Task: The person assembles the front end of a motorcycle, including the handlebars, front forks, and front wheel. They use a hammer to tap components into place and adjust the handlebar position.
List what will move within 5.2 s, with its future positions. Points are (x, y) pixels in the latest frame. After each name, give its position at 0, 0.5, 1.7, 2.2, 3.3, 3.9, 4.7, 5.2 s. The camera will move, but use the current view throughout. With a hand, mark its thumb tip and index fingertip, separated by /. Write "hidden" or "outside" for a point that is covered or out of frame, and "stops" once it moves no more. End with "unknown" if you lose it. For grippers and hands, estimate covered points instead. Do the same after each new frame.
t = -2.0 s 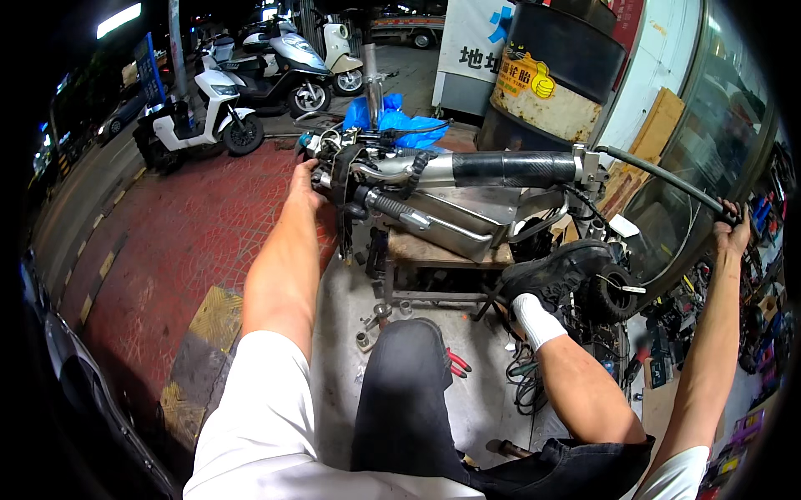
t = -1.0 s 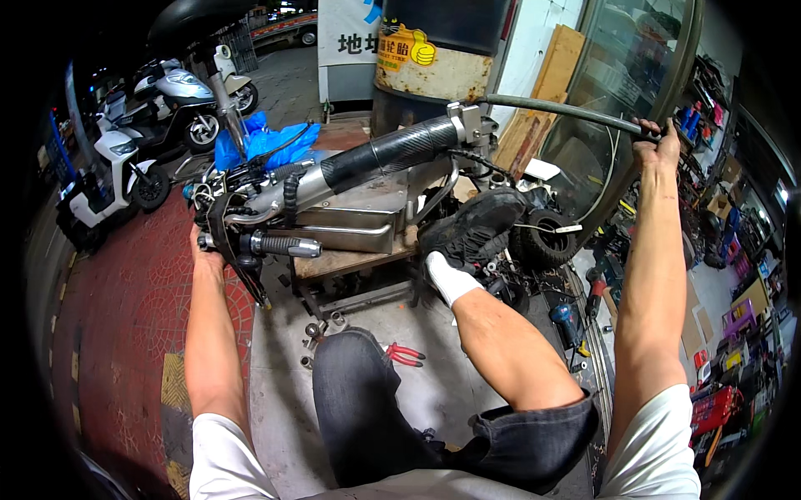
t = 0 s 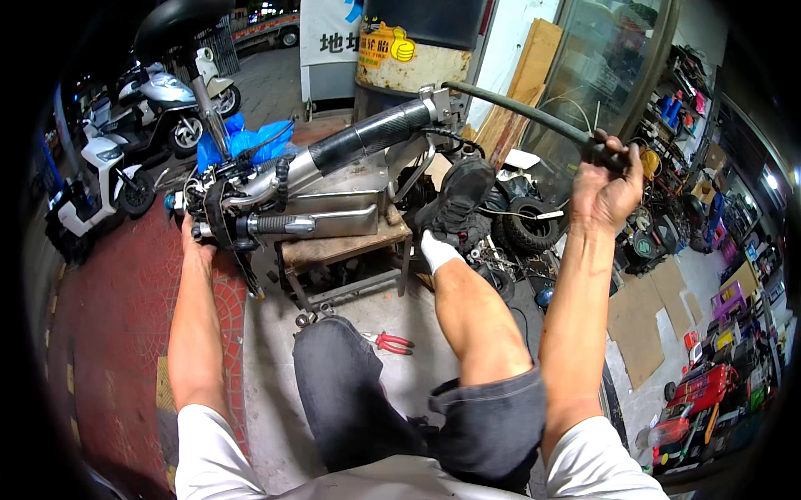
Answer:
long grey metal pipe wrench handle: (536, 115) (534, 101) (544, 103) (512, 71) (511, 76) (514, 91) (515, 87) (523, 83)
folded silver electric scooter frame with seat: (313, 187) (298, 172) (359, 153) (359, 153) (359, 153) (318, 200) (312, 196) (318, 198)
left hand: (190, 204)/(203, 200) (161, 183)/(162, 190) (439, 74)/(438, 70) (438, 89)/(433, 83) (430, 87)/(424, 89) (193, 186)/(203, 200) (176, 211)/(197, 202) (186, 214)/(200, 204)
right hand: (637, 149)/(625, 145) (616, 138)/(611, 130) (657, 138)/(633, 143) (585, 57)/(576, 62) (585, 67)/(579, 72) (595, 74)/(590, 82) (599, 80)/(589, 78) (601, 78)/(589, 76)

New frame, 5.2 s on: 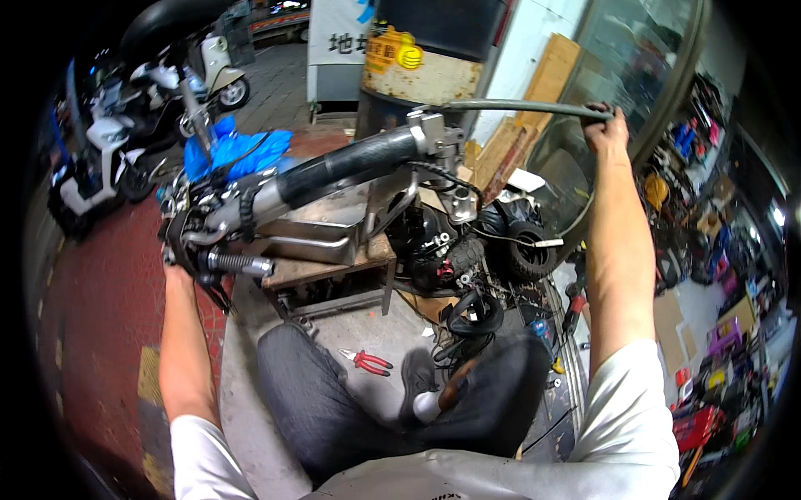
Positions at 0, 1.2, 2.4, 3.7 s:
folded silver electric scooter frame with seat: (307, 212) (300, 201) hidden (299, 194)
right hand: (619, 108)/(605, 105) (628, 114)/(616, 108) (623, 121)/(615, 119) (637, 127)/(627, 122)

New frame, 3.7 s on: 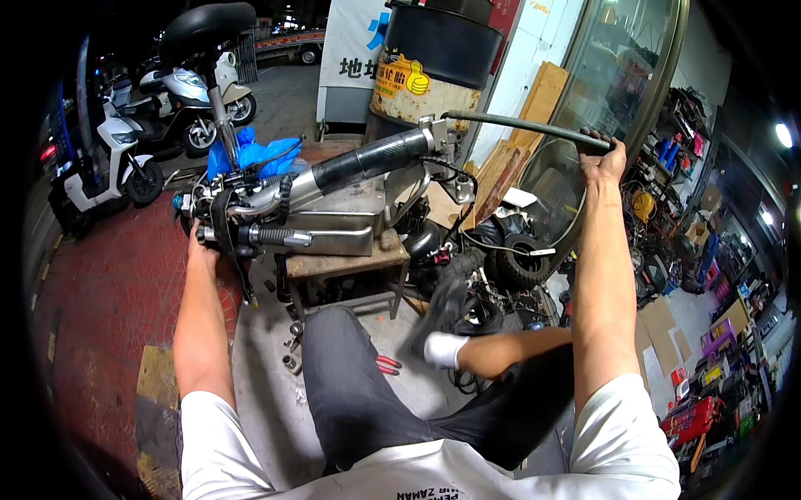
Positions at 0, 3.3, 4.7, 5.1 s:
long grey metal pipe wrench handle: (532, 125) (586, 173) (555, 140) (555, 140)
folded silver electric scooter frame with seat: (319, 203) (332, 236) (322, 220) (321, 214)
left hand: (197, 211)/(210, 208) (186, 198)/(196, 208) (176, 171)/(177, 176) (171, 177)/(173, 179)
right hand: (613, 137)/(604, 134) (666, 197)/(660, 185) (439, 194)/(439, 209) (440, 192)/(440, 198)

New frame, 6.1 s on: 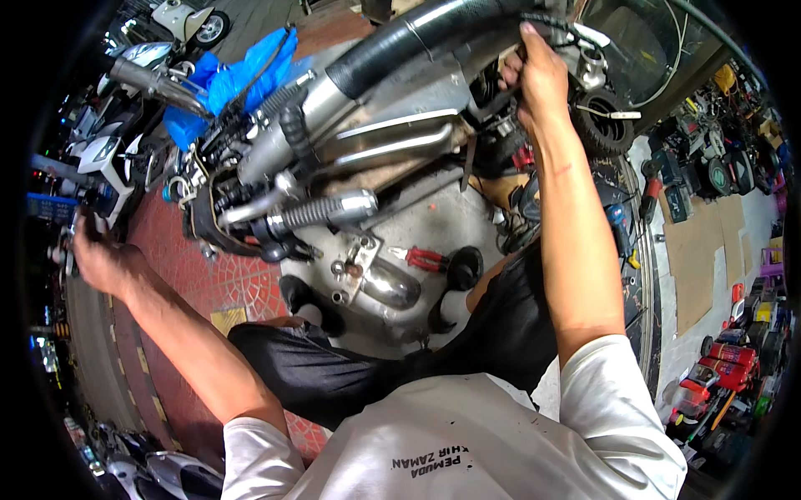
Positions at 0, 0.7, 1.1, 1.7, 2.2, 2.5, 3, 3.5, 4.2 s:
long grey metal pipe wrench handle: (713, 31) (713, 31) (713, 31) (713, 31) (713, 31) (713, 31) (713, 31) (713, 31) (675, 26)
folded silver electric scooter frame with seat: (350, 119) (360, 127) (369, 105) (367, 115) (353, 133) (349, 131) (325, 135) (329, 128) (346, 145)
left hand: (83, 218)/(85, 204) (332, 191)/(351, 203) (322, 179)/(347, 172) (319, 174)/(351, 170) (302, 186)/(326, 179) (346, 202)/(360, 211) (558, 51)/outside (551, 38)/(485, 8) (329, 60)/(302, 55)
right hand: (529, 27)/(521, 48) (525, 29)/(518, 54) (537, 32)/(527, 62) (540, 38)/(524, 67) (531, 54)/(512, 87) (524, 53)/(508, 87) (489, 82)/(482, 96) (709, 97)/(698, 95) (740, 81)/(751, 98)

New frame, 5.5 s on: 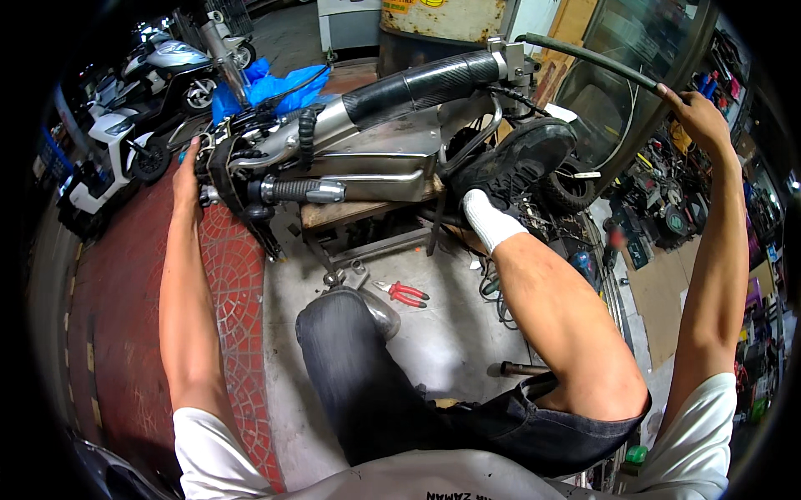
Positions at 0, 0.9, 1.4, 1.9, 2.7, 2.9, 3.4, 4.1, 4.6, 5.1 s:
long grey metal pipe wrench handle: (601, 60) (605, 59) (621, 66) (640, 71) (625, 63) (624, 66) (621, 66) (633, 93) (651, 76) (642, 75)
folded silver electric scooter frame with seat: (353, 140) (351, 138) (351, 124) (410, 124) (360, 111) (354, 118) (390, 119) (392, 133) (368, 102) (363, 119)
left hand: (198, 139)/(211, 149) (210, 114)/(192, 117) (517, 80)/(470, 50) (512, 86)/(472, 70) (513, 88)/(468, 70) (522, 87)/(472, 68) (571, 146)/(564, 131) (572, 155)/(568, 155) (505, 66)/(462, 45) (507, 80)/(472, 56)
right hand: (663, 87)/(686, 111) (656, 84)/(681, 103) (684, 80)/(691, 94) (737, 127)/(722, 134) (730, 124)/(719, 134) (732, 125)/(722, 136) (731, 119)/(719, 133) (747, 152)/(741, 171) (726, 122)/(716, 135) (731, 133)/(722, 139)

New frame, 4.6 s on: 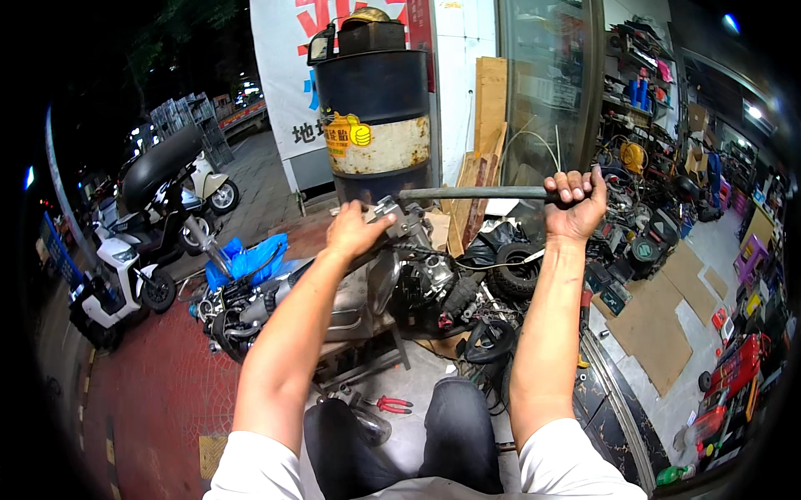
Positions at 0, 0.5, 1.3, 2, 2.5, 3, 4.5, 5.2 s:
long grey metal pipe wrench handle: (488, 192) (488, 195) (469, 184) (474, 203) (432, 259) (391, 278) (392, 280) (415, 294)
folded silver electric scooter frame with seat: (300, 285) (300, 299) (338, 290) stops
left hand: (394, 221)/(364, 209) (399, 232)/(374, 214) (394, 206)/(402, 199) (394, 207)/(401, 196) (391, 207)/(400, 198) (386, 202)/(397, 198) (395, 193)/(400, 205) (400, 191)/(406, 199)
right hand: (600, 167)/(590, 190) (607, 176)/(595, 192) (524, 185)/(547, 174) (541, 220)/(555, 212) (459, 318)/(450, 294) (389, 355)/(395, 332) (396, 353)/(401, 324) (392, 354)/(417, 300)

